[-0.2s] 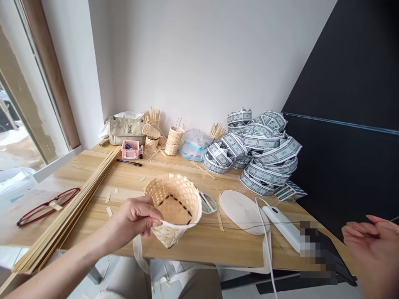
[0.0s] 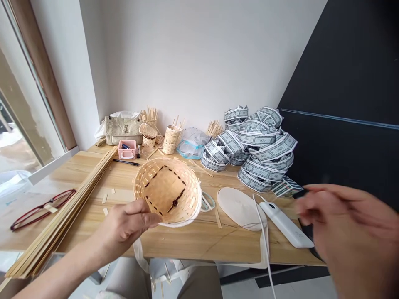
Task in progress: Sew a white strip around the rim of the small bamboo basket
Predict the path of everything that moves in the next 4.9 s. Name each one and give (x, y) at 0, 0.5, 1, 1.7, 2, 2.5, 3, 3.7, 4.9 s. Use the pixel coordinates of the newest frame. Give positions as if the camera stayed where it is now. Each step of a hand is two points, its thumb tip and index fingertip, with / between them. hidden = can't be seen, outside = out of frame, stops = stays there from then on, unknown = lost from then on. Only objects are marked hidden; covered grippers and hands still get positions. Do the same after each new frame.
small woven bamboo basket: (167, 193) (161, 195) (164, 195) (179, 227) (181, 231) (181, 212) (181, 198) (159, 187) (127, 167)
needle with dark thread: (299, 191) (171, 226) (170, 227) (177, 234) (174, 237) hidden hidden (161, 212) hidden
white fabric strip: (138, 249) (139, 258) (139, 257) (140, 260) (142, 261) (142, 255) (144, 253) (139, 246) (121, 227)
left hand: (151, 220)/(162, 222) (140, 236)/(156, 230) (143, 235)/(158, 231) (166, 240)/(172, 253) (168, 242)/(169, 258) (167, 229)/(175, 243) (166, 222)/(176, 235) (148, 213)/(163, 213) (128, 184)/(132, 180)
right hand: (304, 201)/(302, 194) (189, 227)/(183, 235) (187, 229)/(182, 238) (189, 229)/(189, 246) (190, 232)/(181, 248) (178, 232)/(182, 240) (176, 225)/(167, 220) (164, 229)/(156, 227) unknown

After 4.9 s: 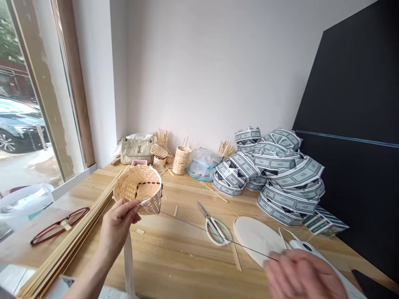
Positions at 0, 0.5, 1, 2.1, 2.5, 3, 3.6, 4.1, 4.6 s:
small woven bamboo basket: (138, 189) (122, 181) (162, 200) (167, 197) (163, 197) (170, 202) (178, 208) (177, 206) (186, 215)
needle with dark thread: hidden hidden (191, 240) (174, 225) (179, 234) (184, 240) (187, 239) (204, 234) (196, 225)
white fabric strip: (128, 253) (116, 249) (137, 260) (151, 270) (155, 297) outside outside (156, 297) outside
left hand: (138, 207)/(142, 202) (126, 197)/(128, 194) (149, 210)/(151, 211) (164, 224)/(170, 223) (166, 233)/(174, 230) (172, 243)/(180, 237) (177, 245)/(187, 241) (170, 239)/(181, 236) (177, 257)/(188, 253)

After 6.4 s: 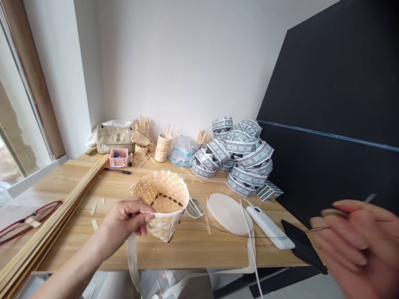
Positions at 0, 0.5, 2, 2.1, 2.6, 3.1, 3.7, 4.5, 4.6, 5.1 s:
small woven bamboo basket: (161, 203) (161, 196) (165, 225) (166, 225) (165, 220) (166, 217) (167, 214) stops
needle with dark thread: hidden (161, 219) (180, 226) (180, 226) (176, 227) (174, 230) stops
white fabric strip: (132, 253) (135, 258) (133, 257) (134, 257) (131, 259) (133, 261) (137, 265) (143, 270) stops
left hand: (153, 214)/(155, 219) (157, 217)/(163, 221) (160, 216)/(147, 222) (159, 216)/(146, 222) (156, 215)/(158, 224) (159, 223)/(155, 229) (155, 229)/(163, 237) (167, 231)/(167, 236) (166, 229)/(165, 238) (165, 230)/(170, 236)

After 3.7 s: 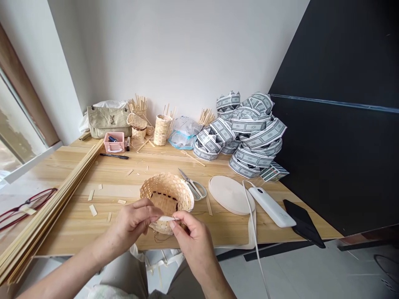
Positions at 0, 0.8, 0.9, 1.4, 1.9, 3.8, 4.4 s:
small woven bamboo basket: (166, 199) (166, 197) (167, 197) (169, 197) (169, 198) (161, 183) (167, 189)
white fabric strip: (135, 251) (142, 255) (142, 257) (143, 254) (142, 256) (130, 260) (124, 258)
left hand: (153, 215)/(162, 222) (166, 217)/(166, 222) (165, 215)/(164, 223) (164, 215)/(170, 222) (164, 216)/(168, 224) (141, 227)/(150, 226) (152, 215)/(161, 222)
right hand: (172, 222)/(169, 225) (170, 220)/(165, 224) (171, 220)/(166, 220) (174, 216)/(169, 222) (173, 217)/(169, 224) (193, 216)/(182, 227) (186, 207)/(185, 222)

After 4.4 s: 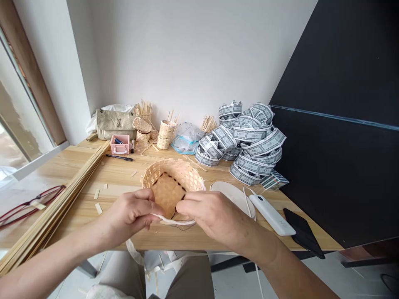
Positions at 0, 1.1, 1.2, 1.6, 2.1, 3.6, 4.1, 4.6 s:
small woven bamboo basket: (173, 189) (178, 195) (176, 195) (173, 197) (166, 176) (138, 160) (140, 163) (142, 166)
needle with dark thread: (176, 211) hidden hidden hidden (161, 196) (199, 206) (195, 203) (190, 200)
white fabric strip: (133, 250) (133, 246) (132, 245) (130, 243) (132, 238) (128, 228) (122, 231) (116, 235)
left hand: (159, 213)/(167, 220) (166, 210)/(169, 221) (165, 209)/(169, 218) (166, 207)/(164, 214) (160, 192)/(161, 201) (136, 178)/(140, 180) unknown
right hand: (190, 208)/(189, 221) (174, 212)/(183, 225) (176, 208)/(180, 218) (170, 204)/(177, 217) (160, 199)/(163, 206) (212, 203)/(202, 204) unknown

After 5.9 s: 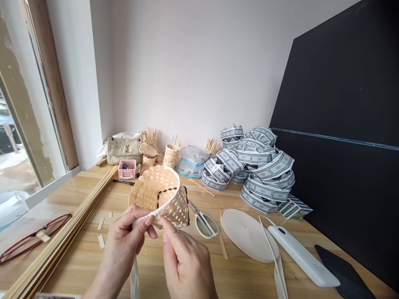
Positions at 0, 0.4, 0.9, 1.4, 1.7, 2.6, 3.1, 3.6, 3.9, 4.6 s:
small woven bamboo basket: (159, 196) (156, 195) (149, 191) (153, 196) (150, 193) (147, 192) (162, 200) (164, 201) (162, 201) (156, 197)
needle with dark thread: (160, 217) (161, 219) (163, 221) (165, 237) (194, 229) (176, 227) (163, 226) stops
white fabric strip: (135, 276) (135, 277) (137, 287) (141, 296) (133, 272) (131, 269) (136, 279) (139, 279) stops
left hand: (152, 218)/(154, 218) (152, 219)/(154, 218) (151, 225)/(160, 221) (153, 230)/(164, 226) (144, 214)/(147, 212) (141, 211)/(142, 209) (151, 216)/(153, 218) (153, 219)/(156, 222) (153, 220)/(156, 222) (154, 225)/(158, 222)
right hand: (171, 236)/(157, 216) (173, 237)/(156, 216) (175, 233)/(159, 226) (170, 231)/(167, 249) (194, 233)/(187, 237) unknown

